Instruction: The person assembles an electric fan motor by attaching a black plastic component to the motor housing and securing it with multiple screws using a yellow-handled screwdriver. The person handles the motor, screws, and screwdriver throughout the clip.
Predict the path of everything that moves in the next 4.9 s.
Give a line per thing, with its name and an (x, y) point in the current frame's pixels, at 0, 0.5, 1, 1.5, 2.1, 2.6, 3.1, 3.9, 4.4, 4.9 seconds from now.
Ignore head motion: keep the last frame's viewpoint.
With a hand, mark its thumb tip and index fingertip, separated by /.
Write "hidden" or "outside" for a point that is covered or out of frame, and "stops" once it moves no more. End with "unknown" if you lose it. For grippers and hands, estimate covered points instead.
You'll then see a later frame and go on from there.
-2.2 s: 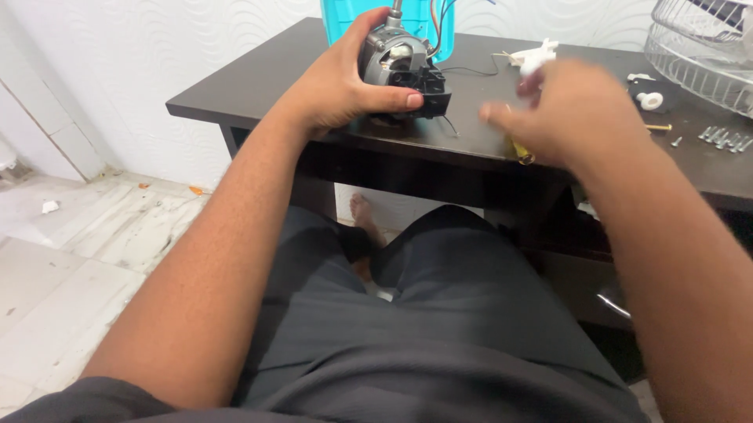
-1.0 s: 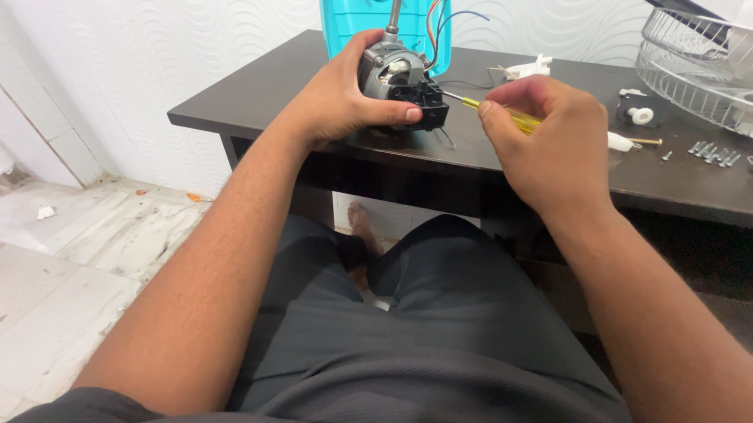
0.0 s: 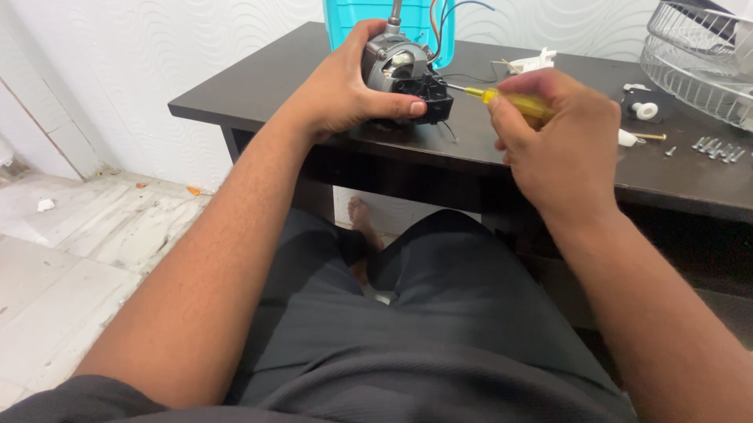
left hand: (418, 116)/(385, 23) (413, 116)/(386, 24) (413, 123)/(392, 21) (416, 131)/(394, 19) (415, 133)/(391, 15) (414, 138)/(396, 20) (415, 141)/(396, 19) (414, 138)/(392, 23) stops
right hand: (495, 96)/(499, 94) (494, 103)/(505, 103) (504, 108)/(527, 94) (519, 89)/(516, 111) (510, 100)/(535, 95) (521, 91)/(528, 101) (524, 100)/(517, 114) (510, 109)/(539, 95) (526, 91)/(509, 117) (525, 93)/(512, 132)

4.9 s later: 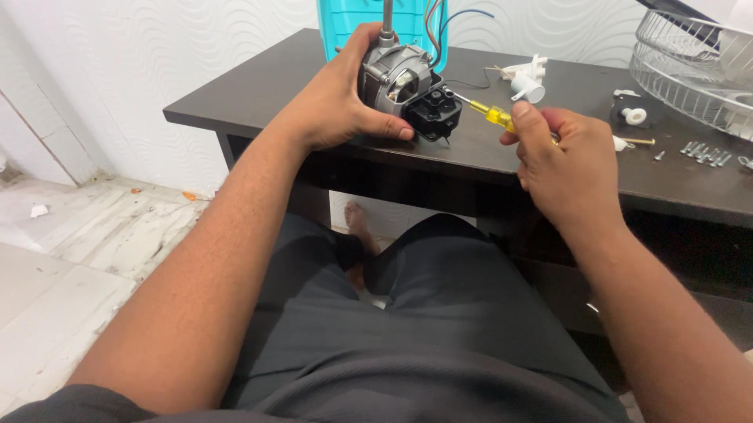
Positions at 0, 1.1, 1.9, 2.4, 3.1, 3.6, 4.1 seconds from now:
yellow-handled screwdriver: (502, 119) (512, 128) stops
left hand: (412, 144)/(387, 32) (412, 138)/(385, 32) stops
right hand: (520, 105)/(506, 143) (500, 127)/(514, 121) outside (720, 170)/(734, 154) (714, 164)/(719, 153) (717, 164)/(719, 163) outside

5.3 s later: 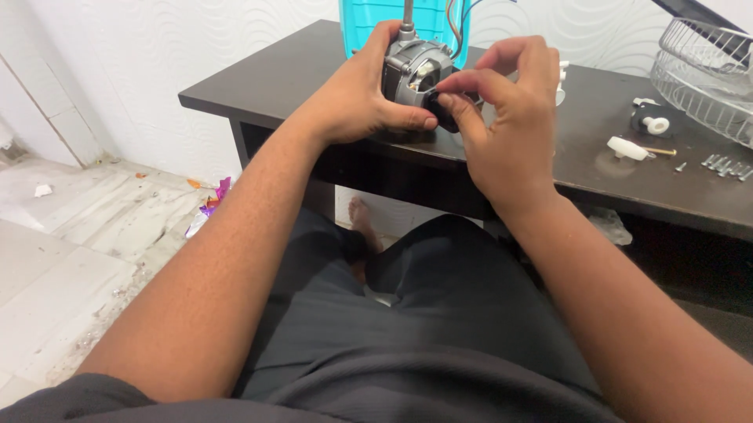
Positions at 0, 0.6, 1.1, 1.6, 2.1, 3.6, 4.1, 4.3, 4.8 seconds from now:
left hand: (435, 130)/(406, 25) (434, 127)/(405, 24) (435, 125)/(406, 24) (433, 119)/(405, 22) (435, 113)/(400, 20) (440, 125)/(401, 20) stops
right hand: (444, 100)/(448, 97) (443, 101)/(444, 94) (439, 99)/(440, 91) (440, 106)/(447, 87) (441, 105)/(464, 74) (437, 106)/(448, 81) stops

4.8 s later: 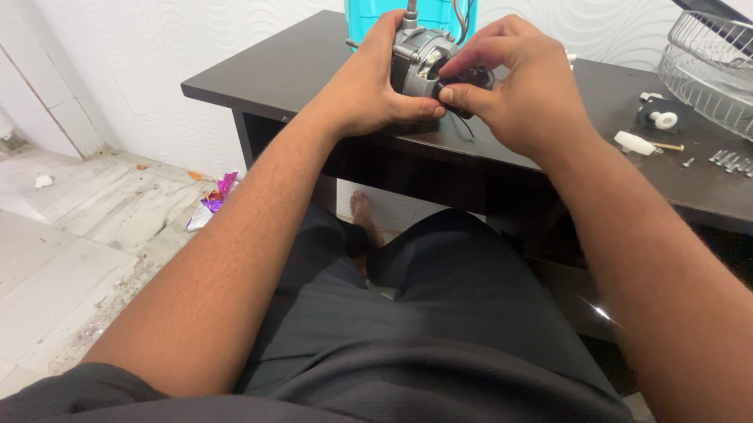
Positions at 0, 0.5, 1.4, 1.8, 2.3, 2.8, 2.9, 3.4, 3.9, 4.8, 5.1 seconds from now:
yellow-handled screwdriver: hidden hidden (572, 80) (514, 105) (507, 95) (506, 109) (505, 106) (508, 100) (496, 109) (496, 100) (505, 106)
left hand: (442, 115)/(409, 10) (433, 104)/(398, 5) (433, 102)/(396, 7) (435, 102)/(396, 6) (435, 101)/(395, 4) (431, 103)/(395, 5) (430, 103)/(394, 6) (434, 106)/(394, 7) (436, 116)/(396, 6) (437, 113)/(400, 8) (437, 116)/(402, 13)
right hand: (448, 96)/(453, 74) (441, 92)/(462, 73) (573, 91)/(574, 90) (516, 114)/(525, 97) (519, 94)/(530, 88) (511, 113)/(536, 107) (510, 113)/(537, 98) (504, 101)/(523, 98) (506, 97)/(500, 123) (510, 98)/(509, 101) (502, 108)/(518, 107)

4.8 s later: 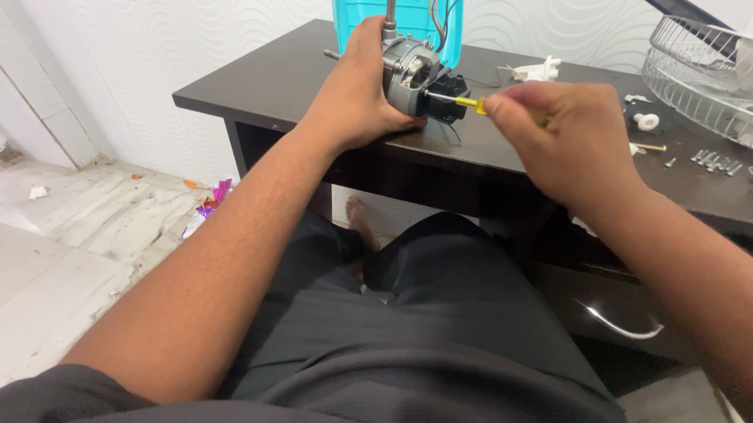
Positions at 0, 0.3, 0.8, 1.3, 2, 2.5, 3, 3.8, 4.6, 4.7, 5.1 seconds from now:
yellow-handled screwdriver: (482, 106) (491, 111) (484, 111) (498, 108) (477, 117) (493, 114) (492, 118) (477, 118) (477, 119) (477, 120) (488, 117)
left hand: (426, 119)/(388, 18) (426, 121)/(389, 22) (425, 123)/(388, 21) (426, 120)/(388, 19) (426, 125)/(388, 20) (426, 127)/(390, 23) (425, 132)/(388, 19) (426, 140)/(387, 19) stops
right hand: (495, 104)/(495, 106) (488, 114)/(504, 112) (495, 94)/(500, 105) (490, 103)/(497, 115) (489, 107)/(484, 133) (486, 115)/(499, 113) (490, 127)/(517, 114) (489, 111)/(487, 133) (485, 108)/(484, 134) (483, 109)/(485, 131) (484, 118)/(493, 127)

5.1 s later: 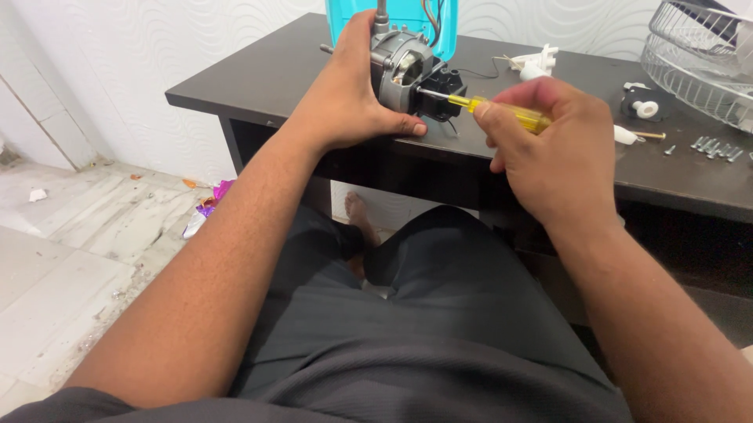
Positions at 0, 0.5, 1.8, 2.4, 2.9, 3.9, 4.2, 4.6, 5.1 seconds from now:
yellow-handled screwdriver: (487, 109) (528, 80) (525, 87) (518, 89) (525, 85) (520, 84) (521, 85) (513, 90) (507, 103)
left hand: (424, 135)/(384, 12) (419, 116)/(381, 14) (404, 117)/(375, 14) stops
right hand: (483, 110)/(492, 119) (535, 81)/(526, 93) (523, 90)/(524, 74) (511, 95)/(515, 78) (522, 91)/(521, 72) (517, 91)/(519, 73) (511, 85)/(521, 70) (509, 87)/(532, 89) (512, 112)/(528, 97)

